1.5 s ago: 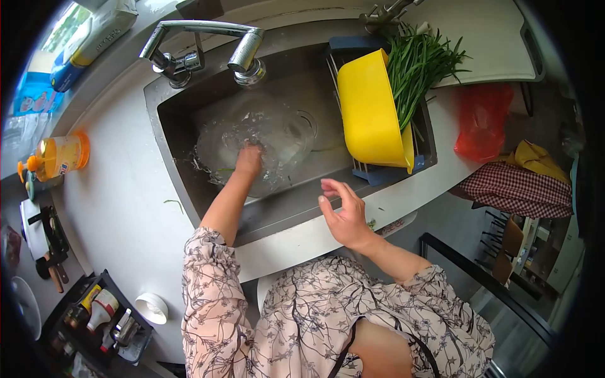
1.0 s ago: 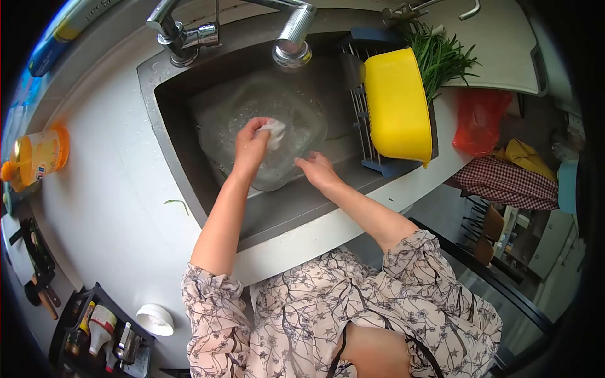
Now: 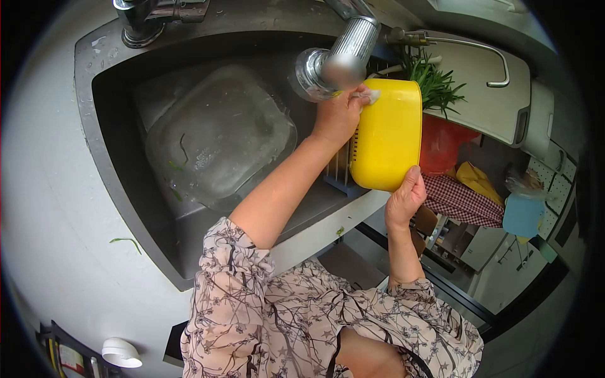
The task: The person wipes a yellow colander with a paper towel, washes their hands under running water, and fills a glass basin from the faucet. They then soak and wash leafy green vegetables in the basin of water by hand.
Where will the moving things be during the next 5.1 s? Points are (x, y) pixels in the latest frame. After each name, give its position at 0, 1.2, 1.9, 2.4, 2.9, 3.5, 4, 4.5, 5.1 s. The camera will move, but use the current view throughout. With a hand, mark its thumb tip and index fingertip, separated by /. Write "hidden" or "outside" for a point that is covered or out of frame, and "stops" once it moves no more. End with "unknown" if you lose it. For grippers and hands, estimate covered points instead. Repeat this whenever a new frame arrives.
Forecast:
clear square basin: (221, 137) (221, 137) (227, 141) (234, 175) (278, 198) (267, 165) (247, 149) (263, 122) (265, 136)
crumpled white paper towel: (369, 95) (248, 123) (264, 171) (283, 223) (241, 263) (274, 242) (209, 125) (223, 96) hidden
left hand: (366, 106)/(368, 99) (234, 148)/(240, 139) (257, 210)/(257, 203) (286, 225)/(284, 221) (246, 247)/(248, 237) (277, 218)/(279, 207) (221, 113)/(220, 93) (232, 82)/(225, 51) (280, 80)/(289, 73)
right hand: (415, 171)/(398, 163) (414, 187)/(424, 178) (271, 176)/(265, 182) (296, 189)/(314, 206) (336, 235)/(363, 193) (303, 205)/(299, 194) (290, 171)/(286, 171) (292, 148)/(316, 146) (285, 70)/(278, 69)

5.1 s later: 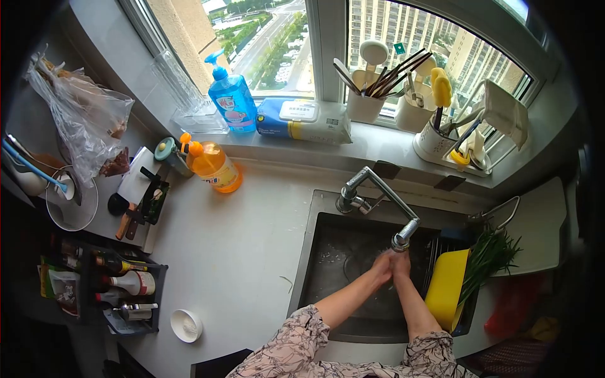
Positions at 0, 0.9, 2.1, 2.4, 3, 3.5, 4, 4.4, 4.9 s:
clear square basin: (376, 272) (376, 272) (376, 272) (384, 279) (385, 280) (379, 278) (369, 281) (355, 280) (343, 275)
crumpled white paper towel: hidden hidden hidden hidden (324, 208) (305, 180) stops
left hand: (395, 251)/(401, 248) (384, 248)/(393, 246) (383, 260)/(385, 267) (380, 272)/(378, 284) (324, 218)/(324, 205) (339, 308)/(340, 285) (345, 298)/(332, 278) (340, 299)/(323, 278) (366, 294)/(366, 263)
right hand: (400, 246)/(398, 246) (390, 246)/(400, 243) (403, 266)/(422, 262) (398, 293)/(422, 289) (394, 297)/(408, 298) (392, 299)/(390, 299) (379, 310)/(379, 314) (371, 309)/(370, 310) (348, 314)/(345, 315)

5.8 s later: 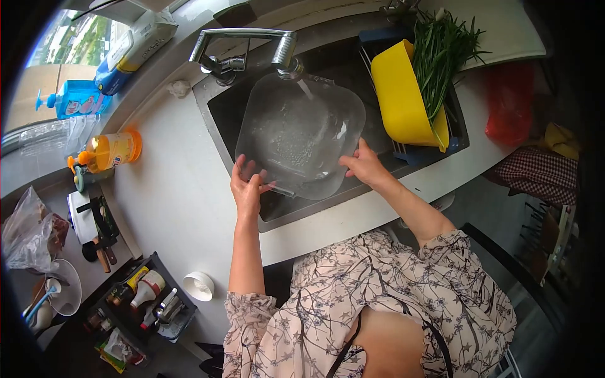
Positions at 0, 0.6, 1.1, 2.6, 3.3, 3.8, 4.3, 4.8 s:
clear square basin: (301, 135) (313, 117) (312, 124) (307, 138) (314, 128) (316, 131) stops
crumpled white paper towel: (179, 89) (179, 89) (179, 89) (179, 89) (287, 119) (295, 100) (293, 122) (297, 107)
left hand: (257, 175)/(242, 157) (258, 139)/(271, 134) (249, 139)/(269, 134) (277, 128)/(267, 113) (286, 124)/(283, 112) (294, 107)/(293, 100) (292, 126)/(292, 120) (300, 115)/(299, 109)
right hand: (343, 158)/(351, 143) (349, 145)/(352, 148) (354, 157)/(357, 147) (347, 142)/(335, 165) (311, 139)/(353, 106) stops

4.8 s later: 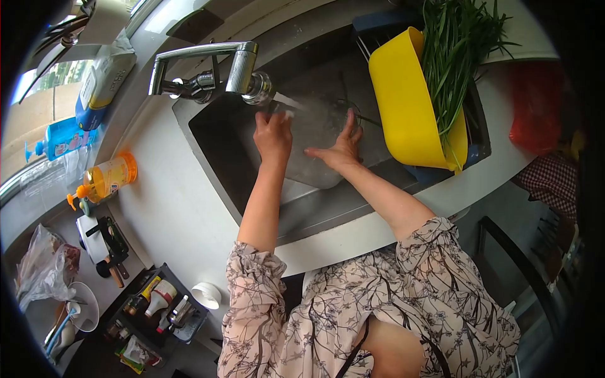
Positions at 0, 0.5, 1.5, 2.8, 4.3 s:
clear square basin: (315, 140) (312, 139) (307, 140) (308, 134) (299, 141)
crumpled white paper towel: (287, 115) (282, 140) (288, 170) (306, 119) (260, 123)
left hand: (290, 124)/(288, 118) (281, 142)/(280, 135) (290, 176)/(289, 169) (304, 126)/(304, 118) (267, 125)/(257, 121)
right hand: (310, 152)/(353, 110) (310, 151)/(353, 111) (310, 150)/(354, 113) (331, 131)/(358, 106) (321, 139)/(357, 117)

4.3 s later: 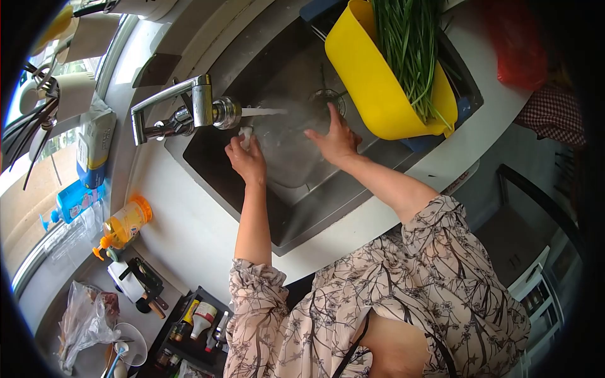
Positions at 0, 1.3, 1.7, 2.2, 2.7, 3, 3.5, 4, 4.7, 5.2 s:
clear square basin: (288, 142) (290, 138) (290, 143) (320, 125) (317, 115) (317, 115) (317, 115) (317, 115) (320, 114) (302, 141)
crumpled white paper towel: (246, 136) (237, 148) (239, 150) (277, 96) (272, 115) (251, 128) hidden hidden hidden (179, 215)
left hand: (252, 137)/(241, 136) (221, 154)/(225, 145) (217, 157)/(227, 148) (266, 93)/(280, 97) (267, 110)/(277, 97) (264, 105)/(279, 102) (264, 106)/(272, 101) (267, 105)/(281, 97) (174, 196)/(161, 190) (246, 139)/(249, 143)
right hand: (305, 136)/(335, 104) (322, 113)/(332, 124) (329, 109)/(330, 125) (361, 117)/(357, 126) (269, 119)/(276, 97) (244, 125)/(258, 100) (267, 109)/(276, 88) (272, 93)/(295, 68) (352, 93)/(361, 91) (334, 110)/(341, 123)

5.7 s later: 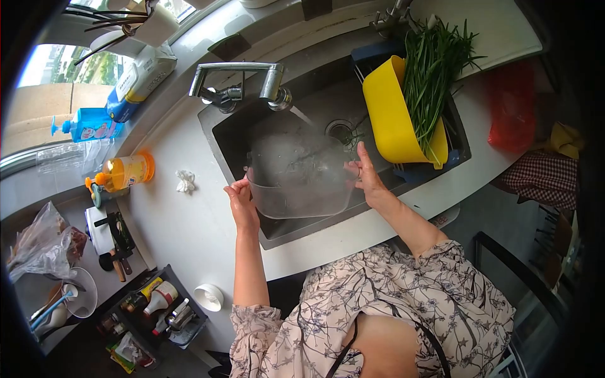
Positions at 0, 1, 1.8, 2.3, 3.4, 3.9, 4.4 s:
clear square basin: (301, 173) (307, 148) (317, 167) (317, 165) (315, 156) (291, 187) (301, 180)
left hand: (225, 185)/(248, 179) (261, 177)/(252, 152) (294, 134)/(300, 127) (289, 133)/(293, 127) (274, 127)/(279, 117) (263, 139)/(263, 144) (254, 140)/(264, 145)
right hand: (355, 148)/(351, 153) (347, 170)/(349, 166) (363, 187)/(364, 166) (363, 185)/(363, 165) (358, 175)/(364, 149) (350, 186)/(334, 192) (350, 201)/(350, 185)

